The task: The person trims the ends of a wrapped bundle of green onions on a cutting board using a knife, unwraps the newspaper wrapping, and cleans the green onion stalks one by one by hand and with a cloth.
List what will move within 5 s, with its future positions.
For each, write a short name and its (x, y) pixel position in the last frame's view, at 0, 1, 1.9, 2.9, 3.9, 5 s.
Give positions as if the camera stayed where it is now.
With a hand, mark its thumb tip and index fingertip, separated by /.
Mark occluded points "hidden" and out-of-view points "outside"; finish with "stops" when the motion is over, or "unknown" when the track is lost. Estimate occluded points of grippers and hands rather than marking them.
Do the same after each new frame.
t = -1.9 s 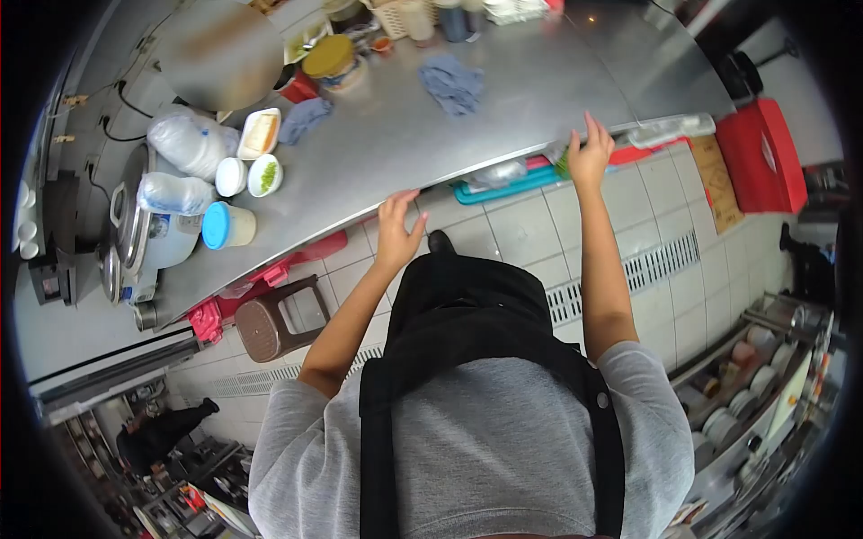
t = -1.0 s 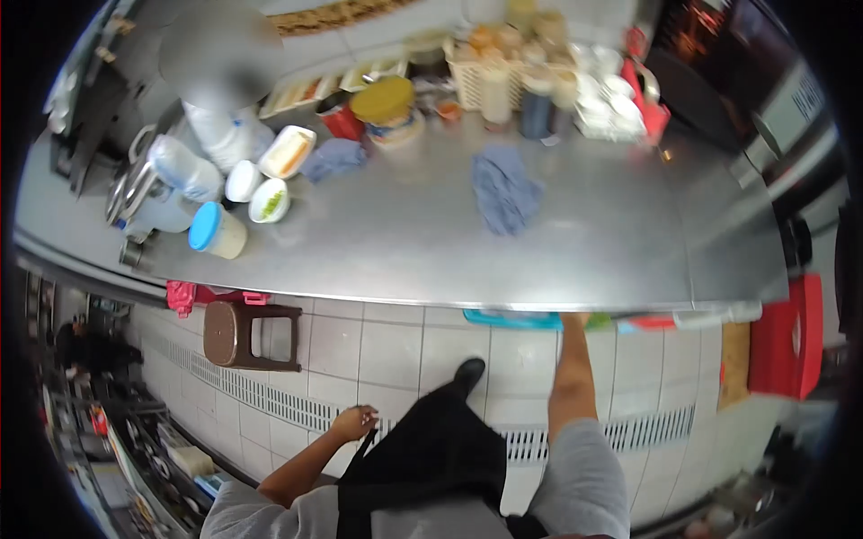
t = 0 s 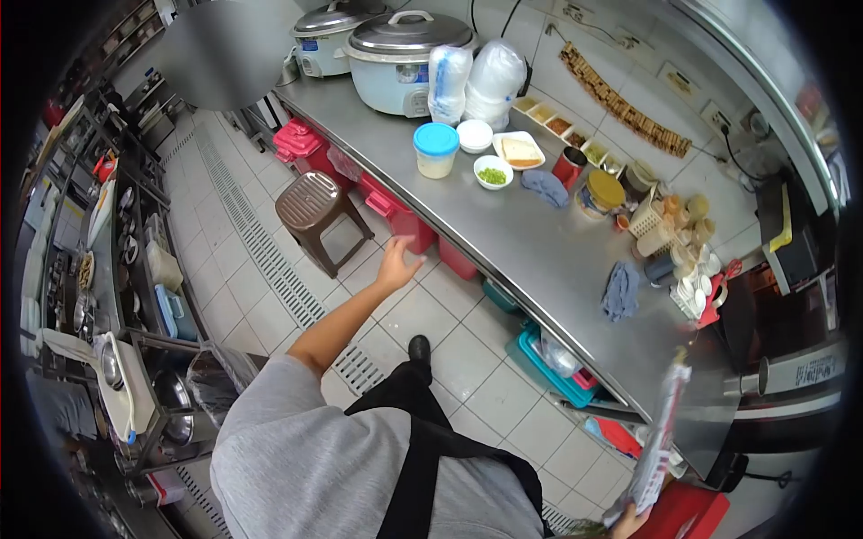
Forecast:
sauce tub with blue lid: (436, 150) (435, 146) (203, 87) (230, 39) (215, 4) outside
glass refrigerator door: hidden (211, 65) (211, 65) (187, 20) (152, 33) (156, 31)
silver foil pouch: hidden hidden hidden hidden (157, 10) outside
left hand: (423, 259)/(414, 239) (252, 213)/(247, 209) (173, 91)/(190, 88) (183, 15)/(181, 13) (139, 34)/(137, 32) outside
right hand: (630, 501)/(652, 491) (406, 137)/(446, 115) (179, 106)/(202, 77) (205, 46)/(224, 36) (194, 17)/(210, 3) (183, 3)/outside

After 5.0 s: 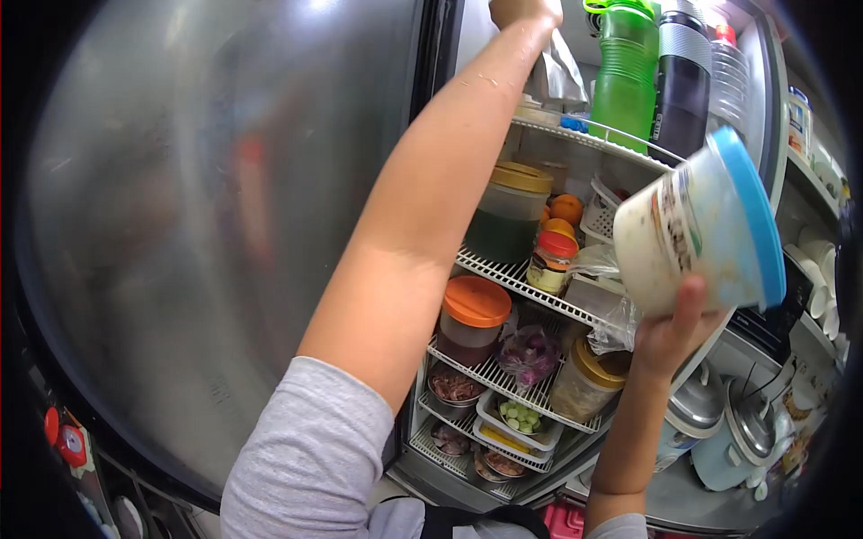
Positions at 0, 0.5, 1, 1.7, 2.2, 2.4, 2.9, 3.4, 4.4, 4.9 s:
sauce tub with blue lid: (699, 232) (626, 138) (560, 80) hidden hidden hidden hidden hidden hidden hidden
glass refrigerator door: (216, 243) (216, 243) (216, 243) (216, 243) (216, 243) (260, 281) (295, 308) (298, 341) hidden hidden
silver foil pouch: (558, 70) (540, 61) (517, 52) (541, 71) (541, 91) hidden hidden hidden hidden hidden

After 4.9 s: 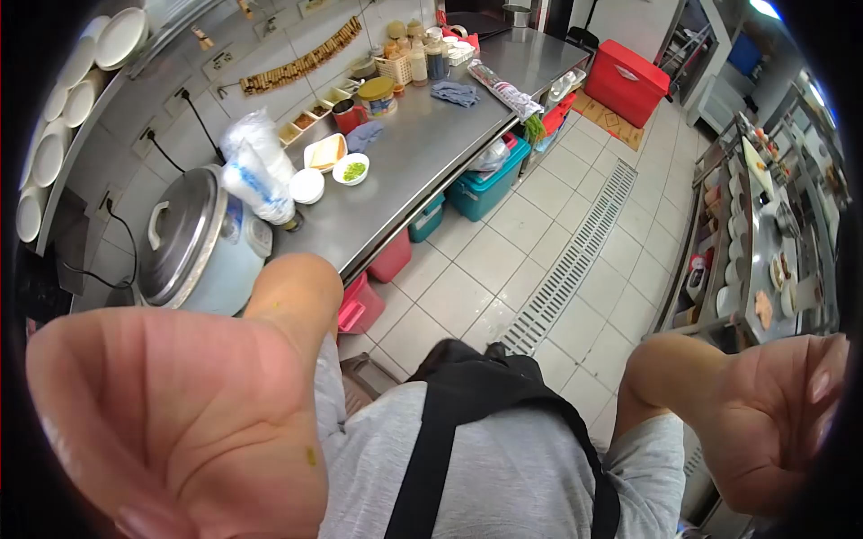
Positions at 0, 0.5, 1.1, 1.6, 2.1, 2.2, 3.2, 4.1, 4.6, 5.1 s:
bundle of green onions: (510, 94) (510, 94) (498, 105) (622, 96) (711, 113) (718, 115) (756, 135) (753, 140) (753, 139) (760, 130)
newspaper wrapping: (506, 90) (506, 90) (499, 101) (623, 96) (710, 110) (717, 112) (757, 133) (755, 136) (756, 135) (763, 126)
knife with orange handle: hidden hidden hidden (762, 156) (762, 156) (762, 156) (762, 169) (762, 163) (761, 170) (773, 177)

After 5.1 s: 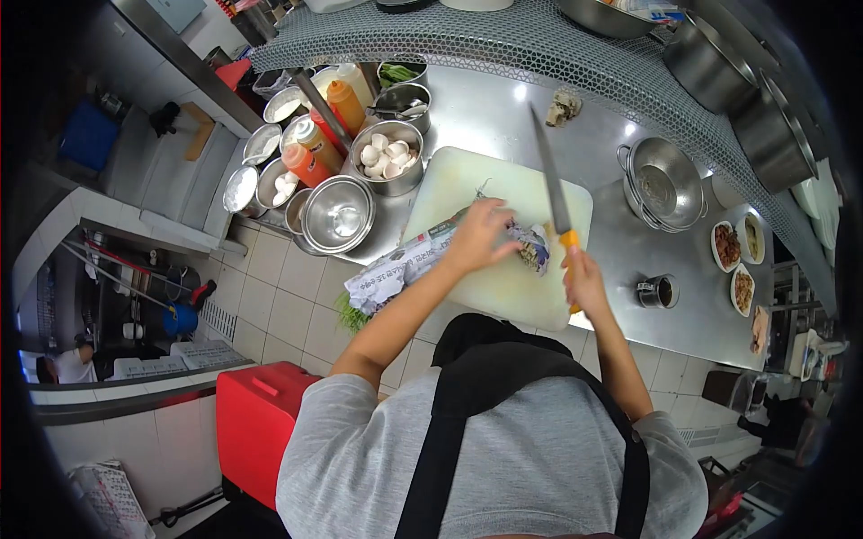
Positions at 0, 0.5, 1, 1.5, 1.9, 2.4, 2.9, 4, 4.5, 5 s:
bundle of green onions: (414, 261) (414, 261) (423, 258) (664, 365) (717, 500) (702, 532) (696, 536) outside outside outside
newspaper wrapping: (414, 261) (414, 261) (424, 259) (666, 379) (722, 505) (705, 533) (696, 538) outside outside outside
knife with orange handle: (556, 195) (556, 218) (532, 221) (519, 211) (519, 211) hidden hidden hidden hidden hidden
paper-wrapped onion root ends: (531, 247) (484, 160) (391, 160) hidden hidden hidden hidden hidden hidden hidden
left hand: (519, 248)/(512, 209) (480, 184)/(483, 161) (471, 262)/(456, 215) (612, 385)/(642, 325) (697, 488)/(717, 482) (696, 526)/(702, 527) outside outside outside outside
right hand: (571, 248)/(564, 271) (578, 262)/(589, 268) (553, 277)/(565, 264) (641, 372)/(654, 362) (712, 506)/(716, 502) outside outside outside outside outside

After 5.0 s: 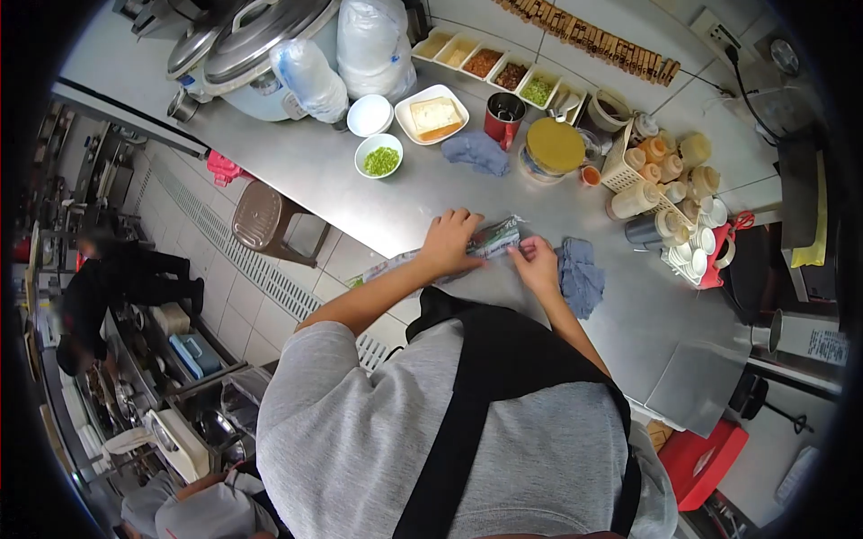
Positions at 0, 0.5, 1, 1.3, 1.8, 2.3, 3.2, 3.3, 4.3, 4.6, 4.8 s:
bundle of green onions: (442, 253) (433, 260) (423, 232) (420, 231) (420, 231) (416, 233) (435, 241) (439, 245) (452, 242) (461, 230) (461, 230)
newspaper wrapping: (448, 251) (437, 258) (427, 231) (426, 230) (426, 230) (428, 229) (457, 185) (460, 186) (456, 192) (445, 188) (442, 186)
left hand: (482, 258)/(480, 223) (466, 267)/(465, 233) (473, 251)/(483, 211) (543, 254)/(543, 218) (546, 269)/(562, 225) (433, 213)/(452, 190) (461, 94)/(466, 80) (465, 90)/(470, 77) (451, 199)/(454, 186) (459, 188)/(466, 184) (463, 190)/(468, 181)
right hand: (514, 248)/(523, 244) (497, 246)/(500, 255) (604, 237)/(579, 229) (570, 237)/(554, 216) (510, 274)/(502, 264) (487, 248)/(486, 238) (475, 265)/(464, 232) (485, 264)/(472, 234) (493, 257)/(494, 225) (491, 190)/(500, 163) (488, 139)/(510, 132)

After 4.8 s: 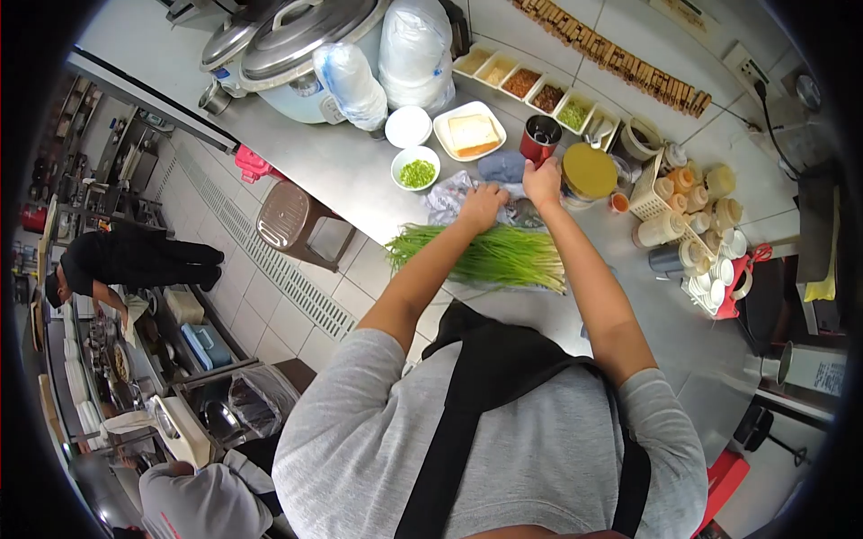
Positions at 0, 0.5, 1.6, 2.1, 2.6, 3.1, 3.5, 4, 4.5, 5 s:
bundle of green onions: (485, 256) (485, 256) (485, 256) (485, 256) (485, 256) (485, 256) (485, 256) (488, 242) (492, 239) (499, 247)
newspaper wrapping: (479, 203) (478, 196) (492, 197) (496, 200) (496, 199) (499, 198) (503, 191) stops
blue cleaning cloth: (608, 305) (608, 305) (608, 305) (608, 305) (608, 305) (608, 305) (608, 305) (608, 305) (609, 310) (624, 328)
red metal mug: (539, 139) (538, 131) (759, 287) hidden hidden hidden (738, 284) (621, 235) stops
single green onion stalk: hidden hidden hidden hidden hidden hidden hidden hidden (514, 267) (532, 245)
left hand: (497, 208)/(502, 200) (512, 216)/(506, 196) (514, 215)/(507, 199) (513, 215)/(506, 201) (514, 216)/(506, 201) (515, 217)/(507, 202) (514, 196)/(512, 182) (528, 280)/(547, 259) (539, 266)/(541, 257) (553, 232)/(550, 228)
right hand: (526, 160)/(547, 155) (539, 143)/(541, 152) (752, 399)/(775, 375) unknown

